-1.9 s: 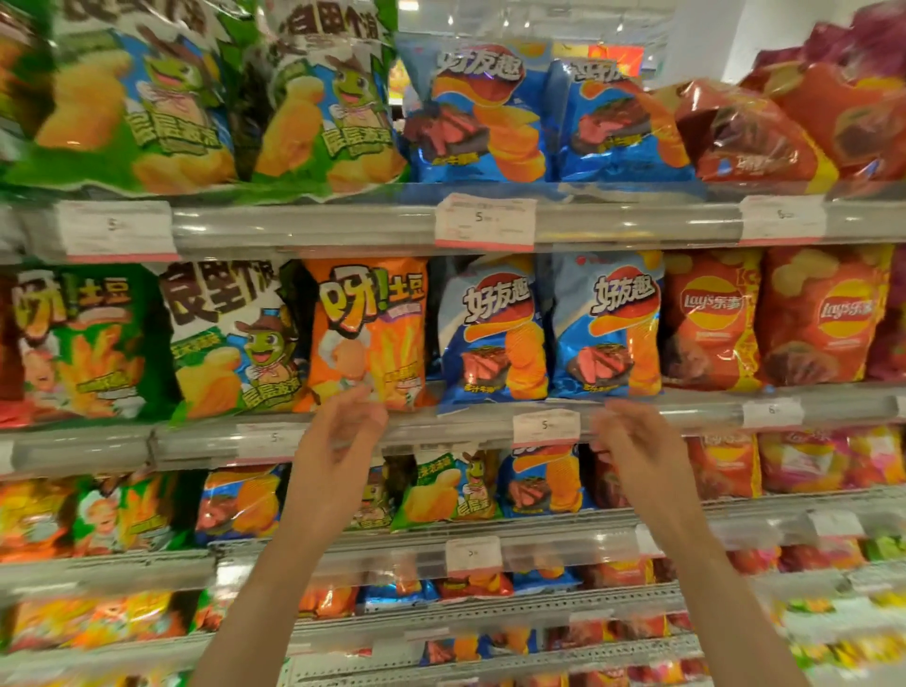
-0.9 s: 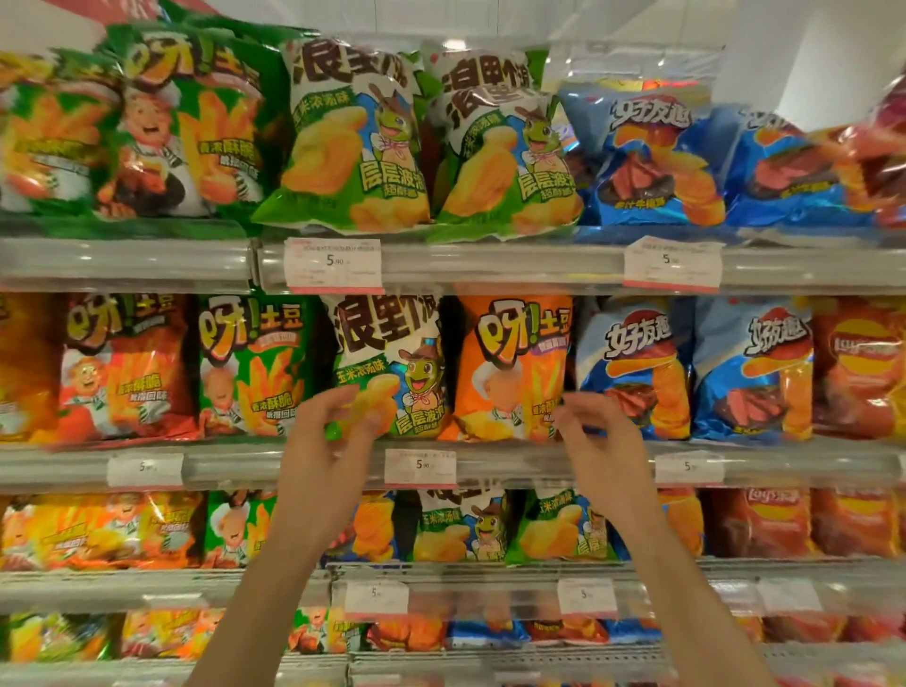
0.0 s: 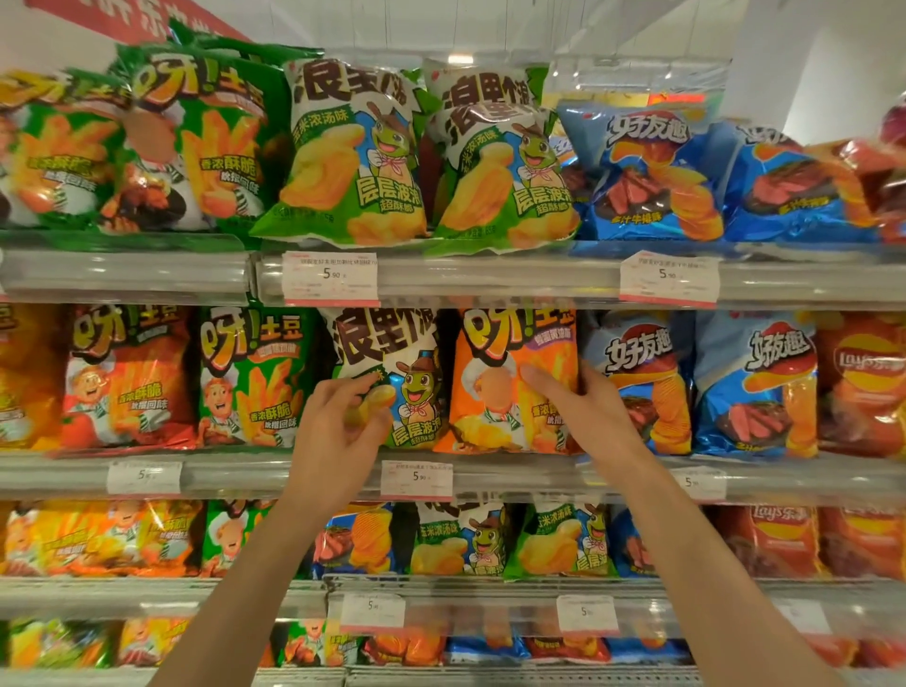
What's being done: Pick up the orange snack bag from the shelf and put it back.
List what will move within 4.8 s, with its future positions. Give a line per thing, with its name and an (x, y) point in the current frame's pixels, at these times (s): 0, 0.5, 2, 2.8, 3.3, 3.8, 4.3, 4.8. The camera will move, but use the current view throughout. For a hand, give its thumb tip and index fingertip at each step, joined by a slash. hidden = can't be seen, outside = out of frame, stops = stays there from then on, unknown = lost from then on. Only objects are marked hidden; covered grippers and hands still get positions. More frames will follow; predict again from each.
orange potato-stick snack bag: (512, 380) (515, 417) (46, 460) outside outside outside outside outside
left hand: (385, 406)/(375, 373) (356, 429)/(348, 401) outside outside outside outside outside outside
right hand: (525, 370)/(535, 364) (518, 439)/(534, 422) outside/(44, 457) outside outside outside outside outside

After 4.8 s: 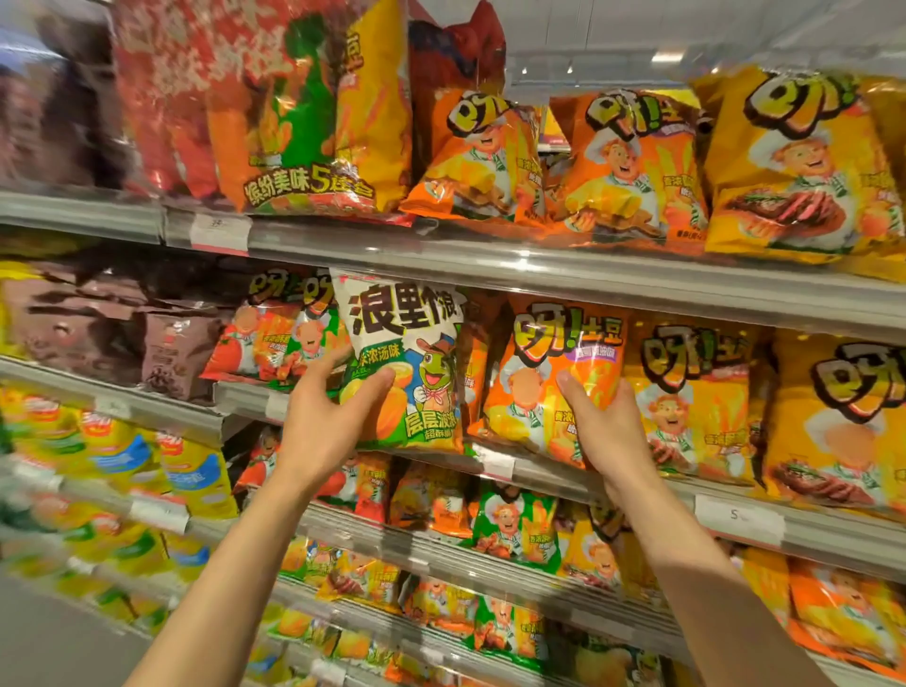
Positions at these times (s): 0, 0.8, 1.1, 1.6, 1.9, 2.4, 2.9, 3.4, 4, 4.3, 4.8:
green and white frog snack bag: (401, 363) (421, 376) (421, 388) (460, 447) (576, 490) outside outside outside outside outside outside
left hand: (385, 370)/(355, 345) (401, 391)/(376, 365) (399, 401)/(373, 371) (438, 472)/(413, 439) (573, 527)/(526, 482) outside outside outside outside outside outside
right hand: (562, 367)/(581, 370) (525, 402)/(573, 357) (529, 400)/(570, 356) (621, 486)/(615, 472) (755, 575)/(738, 556) outside outside outside outside outside outside

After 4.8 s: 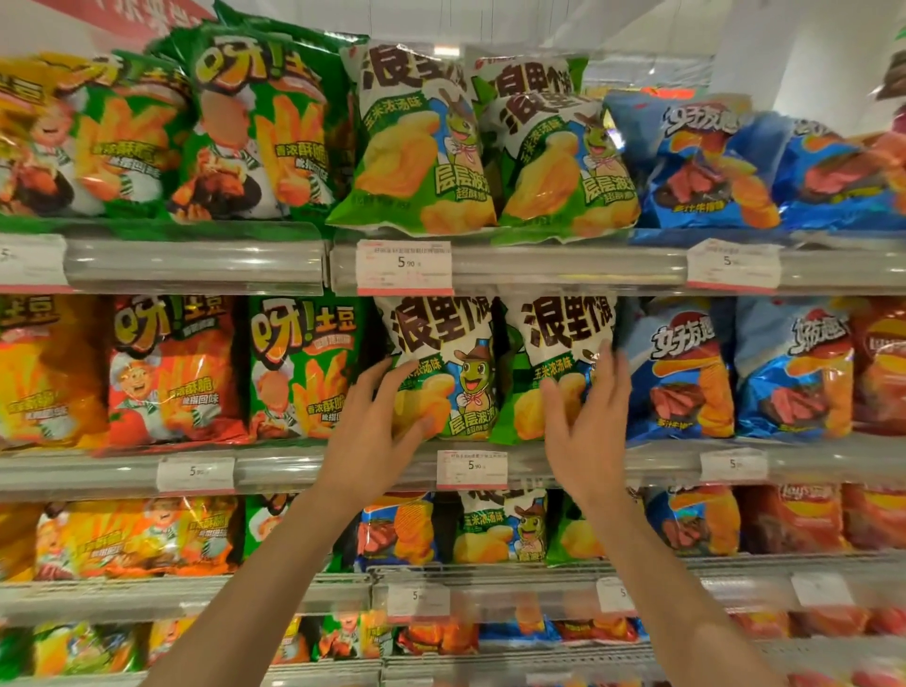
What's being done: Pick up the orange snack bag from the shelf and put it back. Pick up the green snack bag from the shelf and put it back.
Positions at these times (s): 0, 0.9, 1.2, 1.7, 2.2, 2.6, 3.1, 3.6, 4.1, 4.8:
red tomato potato-stick snack bag: (173, 371) (173, 371) (173, 371) (173, 371) (163, 373) (157, 372) (124, 379) (110, 420) outside outside
left hand: (431, 416)/(411, 360) (357, 424)/(348, 388) (194, 466)/(194, 438) outside (31, 415)/(25, 375) (18, 412)/(28, 373) (4, 408)/(12, 374) outside outside outside
right hand: (548, 380)/(602, 344) (566, 411)/(582, 396) (461, 494)/(461, 484) (254, 543)/(240, 538) (140, 388)/(234, 379) (154, 380)/(210, 371) (129, 381)/(159, 378) (115, 474)/(129, 455) outside outside

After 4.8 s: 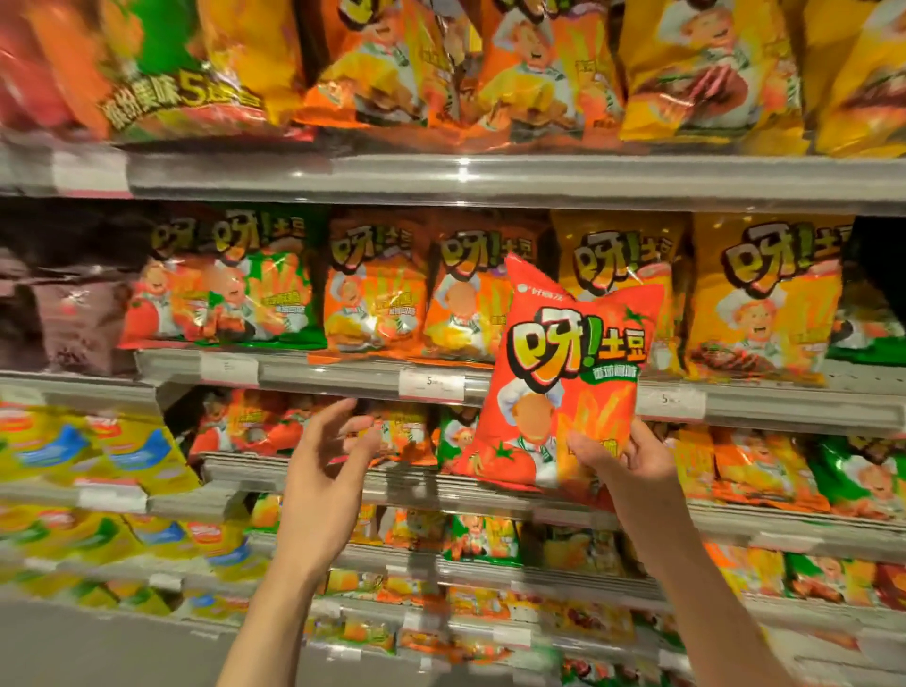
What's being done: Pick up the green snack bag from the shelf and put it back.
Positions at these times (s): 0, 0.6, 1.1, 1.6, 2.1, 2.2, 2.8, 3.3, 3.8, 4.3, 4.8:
red tomato potato-stick snack bag: (562, 382) (435, 323) (317, 309) (307, 307) (289, 300) (283, 294) (254, 278) (258, 280) (266, 269) stops
green potato-stick snack bag: (263, 276) (263, 276) (263, 276) (261, 276) (173, 281) (153, 285) (111, 295) (89, 300) (78, 314) (174, 339) (392, 378)
left hand: (375, 434)/(363, 405) (300, 347)/(296, 322) (224, 300)/(198, 278) (230, 292)/(219, 273) (120, 289)/(117, 269) (97, 294)/(96, 273) (44, 299)/(56, 272) (26, 312)/(39, 282) (14, 352)/(8, 318) (109, 375)/(116, 340) (307, 403)/(310, 375)
right hand: (562, 440)/(580, 414) (438, 372)/(456, 343) (314, 340)/(341, 327) (305, 325)/(329, 318) (293, 310)/(321, 304) (287, 300)/(313, 293) (246, 288)/(303, 249) (251, 302)/(292, 281) (252, 309)/(276, 297) (225, 363)/(251, 357) (400, 397)/(438, 366)

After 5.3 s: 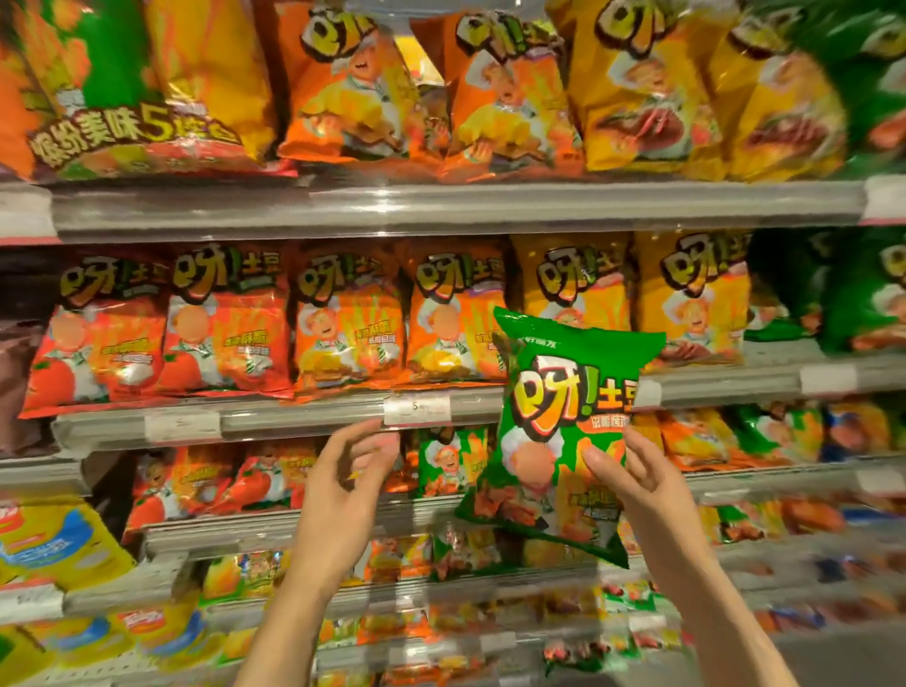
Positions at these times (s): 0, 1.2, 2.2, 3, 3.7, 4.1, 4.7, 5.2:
green potato-stick snack bag: (562, 432) (817, 326) (785, 298) stops
left hand: (394, 447)/(389, 424) (743, 316)/(708, 290) (737, 319)/(698, 268) (716, 340)/(699, 285) (639, 407)/(622, 389) (489, 468)/(486, 454) (363, 503)/(360, 490) (315, 500)/(316, 485)
right hand: (579, 449)/(613, 416) (875, 317)/(866, 310) (794, 307)/(813, 275) (795, 322)/(808, 284) (747, 419)/(746, 419) (633, 472)/(623, 469) (523, 481)/(515, 481) (481, 480)/(474, 482)

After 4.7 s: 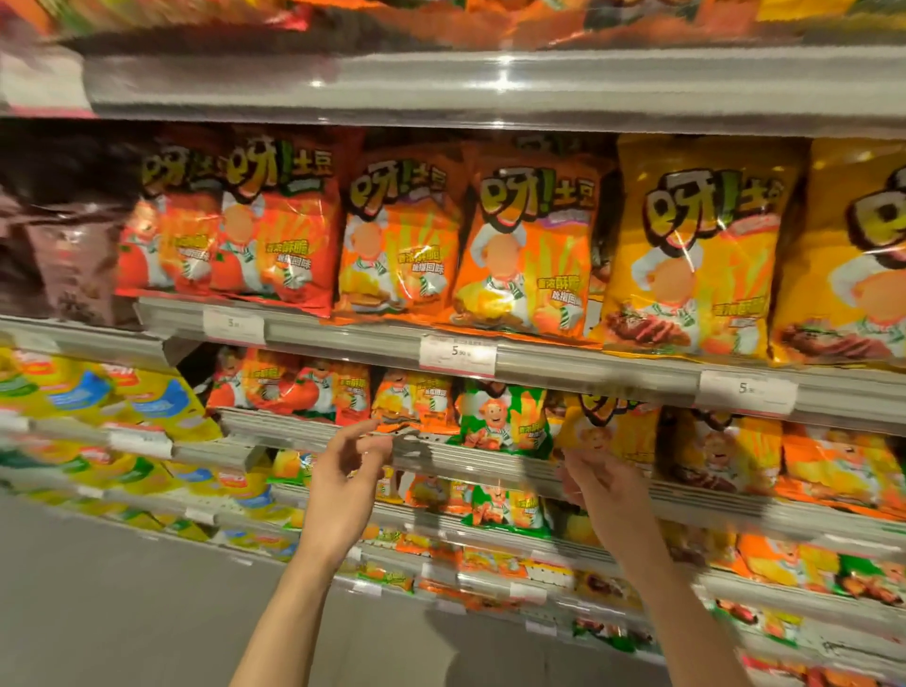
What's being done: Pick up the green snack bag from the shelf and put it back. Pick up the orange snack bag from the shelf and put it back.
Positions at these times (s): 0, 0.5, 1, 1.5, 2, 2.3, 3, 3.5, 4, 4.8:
green potato-stick snack bag: (504, 419) (504, 419) (496, 417) (499, 414) (484, 434) (499, 456) (678, 565) outside outside outside
orange potato-stick snack bag: (838, 470) (838, 470) (838, 470) (838, 470) (838, 470) (838, 470) (838, 470) (838, 470) (838, 470) (874, 471)
left hand: (383, 440)/(383, 426) (344, 423)/(347, 409) (458, 425)/(464, 401) (466, 409)/(470, 410) (453, 435)/(449, 423) (459, 479)/(455, 465) (554, 558)/(543, 537) (763, 551)/(761, 536) outside/(833, 462) outside/(829, 434)
right hand: (570, 460)/(561, 457) (523, 445)/(515, 444) (521, 431)/(541, 416) (532, 423)/(530, 410) (504, 417)/(510, 418) (507, 462)/(514, 442) (679, 611)/(706, 577) outside outside outside

